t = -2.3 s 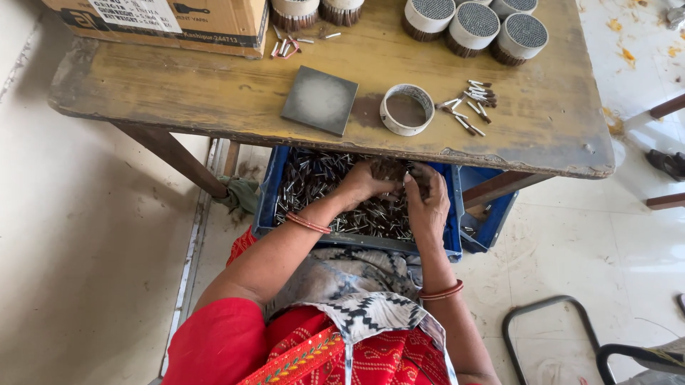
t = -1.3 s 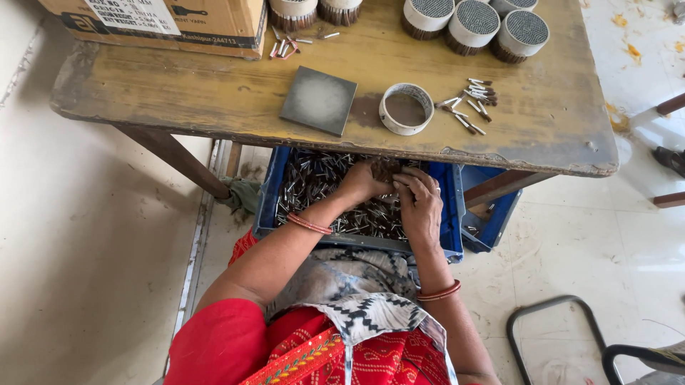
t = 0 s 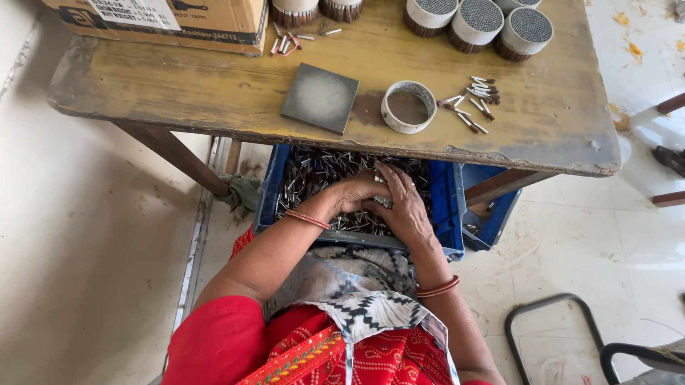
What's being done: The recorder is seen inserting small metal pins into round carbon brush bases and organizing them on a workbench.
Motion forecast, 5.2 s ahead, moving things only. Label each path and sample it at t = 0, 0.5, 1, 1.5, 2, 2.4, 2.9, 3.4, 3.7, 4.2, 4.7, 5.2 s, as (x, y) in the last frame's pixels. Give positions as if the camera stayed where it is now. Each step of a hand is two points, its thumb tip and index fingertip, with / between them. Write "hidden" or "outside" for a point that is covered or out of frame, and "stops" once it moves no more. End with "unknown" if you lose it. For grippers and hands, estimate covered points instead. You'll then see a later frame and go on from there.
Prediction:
bundle of metal-stemmed brush pins: (379, 187) (388, 176) (398, 190) (435, 104) (404, 93) (408, 85) stops
single metal-stemmed brush pin: hidden hidden hidden hidden hidden hidden hidden (415, 46) (417, 45) (420, 42) (423, 40) (411, 60)
left hand: (393, 196)/(401, 183) (392, 192)/(391, 173) (399, 222)/(401, 151) (405, 191)/(427, 198) (411, 197)/(427, 212) (389, 243)/(382, 236) (362, 187)/(363, 174) (376, 197)/(371, 177) (378, 197)/(372, 178) (379, 197)/(372, 180) (378, 197)/(371, 181) (347, 167)/(329, 143)
right hand: (370, 206)/(379, 163) (377, 203)/(395, 168) (380, 188)/(390, 180) (425, 70)/(433, 81) (374, 73)/(383, 25) (458, 51)/(443, 54) (397, 205)/(406, 187) (400, 45)/(393, 39) (400, 50)/(387, 44) (387, 52)/(378, 55) (414, 0)/outside (404, 188)/(404, 186)

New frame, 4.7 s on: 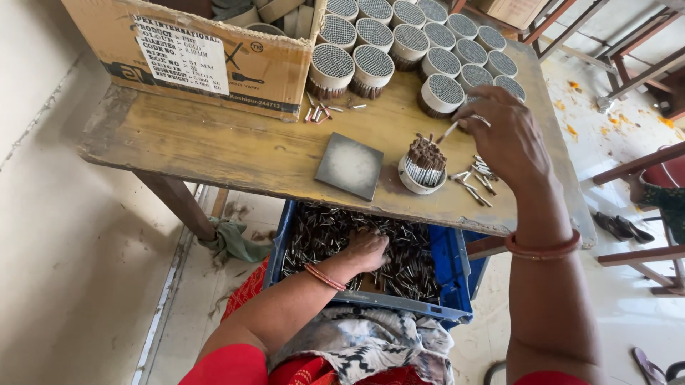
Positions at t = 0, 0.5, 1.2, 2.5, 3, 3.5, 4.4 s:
bundle of metal-stemmed brush pins: hidden hidden (371, 251) (398, 262) (395, 257) (400, 258) (395, 252)
single metal-stemmed brush pin: (445, 134) (428, 144) stops
left hand: (389, 262)/(382, 245) (357, 230)/(341, 205) (371, 292)/(377, 235) (394, 285)/(397, 262) (406, 243)/(405, 243) (412, 260)/(411, 251) (404, 234)/(404, 236)
right hand: (465, 120)/(457, 118) (406, 251)/(405, 248) (368, 262)/(378, 236) (402, 272)/(406, 248) (417, 256)/(418, 254) (435, 258)/(435, 247) (411, 262)/(412, 253)

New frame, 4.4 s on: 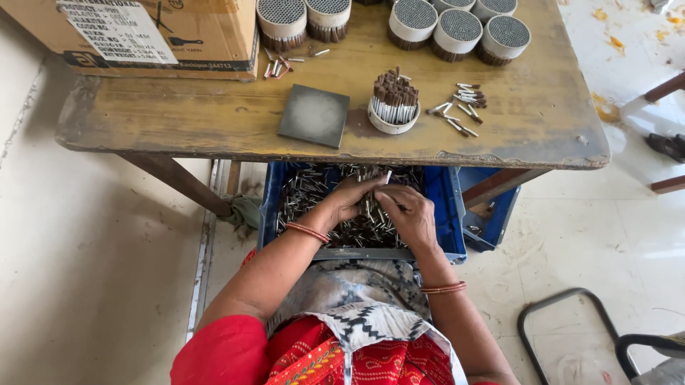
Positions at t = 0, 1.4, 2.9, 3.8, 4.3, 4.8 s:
left hand: (384, 174)/(388, 177) (383, 173)/(390, 179) (368, 171)/(374, 174) (385, 197)/(379, 177) (380, 175)/(384, 174) (382, 198)/(381, 182)
right hand: (380, 197)/(382, 188) (385, 191)/(383, 181) (355, 225)/(351, 192) (376, 190)/(376, 179) (364, 205)/(374, 176) (378, 196)/(373, 185)

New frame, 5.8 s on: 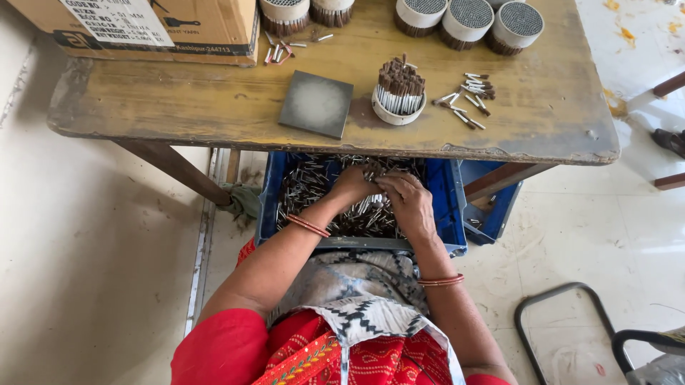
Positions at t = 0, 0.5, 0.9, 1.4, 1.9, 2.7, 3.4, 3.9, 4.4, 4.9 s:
left hand: (383, 192)/(380, 176) (373, 162)/(377, 160) (376, 165)/(380, 167) (391, 195)/(400, 178) (382, 167)/(387, 167) (382, 191)/(380, 174) (381, 170)/(383, 165) (387, 190)/(390, 169) (384, 194)/(383, 186) (382, 190)/(378, 180)
right hand: (383, 186)/(380, 178) (382, 197)/(370, 180) (389, 193)/(388, 181) (362, 208)/(381, 158) (384, 185)/(384, 175) (380, 189)/(376, 180) (374, 191)/(376, 182) (362, 211)/(386, 158) (387, 188)/(386, 176) (378, 191)/(378, 182)

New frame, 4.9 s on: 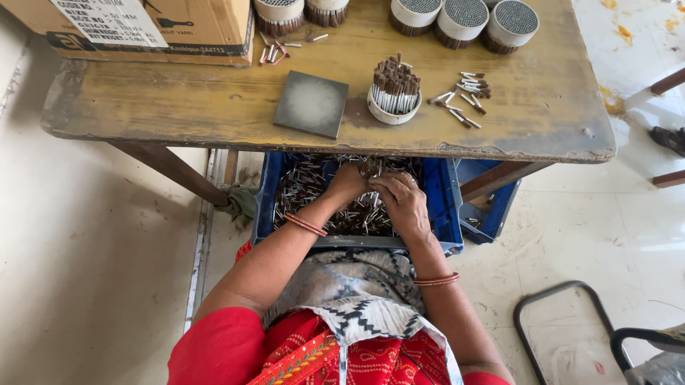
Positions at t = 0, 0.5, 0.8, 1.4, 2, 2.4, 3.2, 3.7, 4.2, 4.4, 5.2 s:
left hand: (380, 186)/(376, 176) (381, 164)/(386, 162) (379, 165)/(382, 165) (382, 183)/(387, 171) (377, 178)/(377, 164) (380, 173)/(379, 166) (383, 167)/(387, 158) (378, 182)/(376, 170) (383, 178)/(385, 167) (382, 168)/(386, 163) (384, 191)/(390, 177)
right hand: (376, 187)/(375, 178) (381, 186)/(379, 176) (369, 205)/(358, 197) (361, 200)/(374, 156) (375, 184)/(379, 161) (384, 180)/(385, 174) (382, 179)/(386, 172) (371, 188)/(372, 179) (391, 180)/(398, 172) (378, 186)/(382, 176) (364, 197)/(381, 155)

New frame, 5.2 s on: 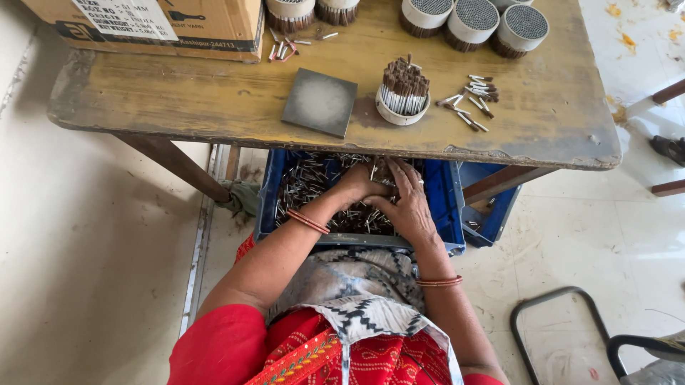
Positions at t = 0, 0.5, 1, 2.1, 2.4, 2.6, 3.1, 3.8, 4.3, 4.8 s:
bundle of metal-stemmed brush pins: (383, 176) (382, 175) (379, 177) (377, 182) (382, 179) (380, 173) (378, 174) (380, 184) (383, 179) (396, 183)
left hand: (390, 194)/(395, 180) (394, 190)/(387, 171) (390, 170)/(394, 164) (390, 201)/(398, 187) (392, 198)/(396, 178) (390, 193)/(383, 174) (391, 184)/(391, 169) (391, 200)/(398, 180) (388, 183)/(391, 176) (400, 201)/(401, 152)
right hand: (371, 199)/(389, 157) (395, 180)/(397, 171) (392, 186)/(391, 177) (366, 208)/(376, 163) (368, 204)/(386, 159) (391, 184)/(391, 174) (388, 185)/(386, 177) (367, 206)/(377, 161) (380, 187)/(386, 165) (400, 176)/(398, 167)

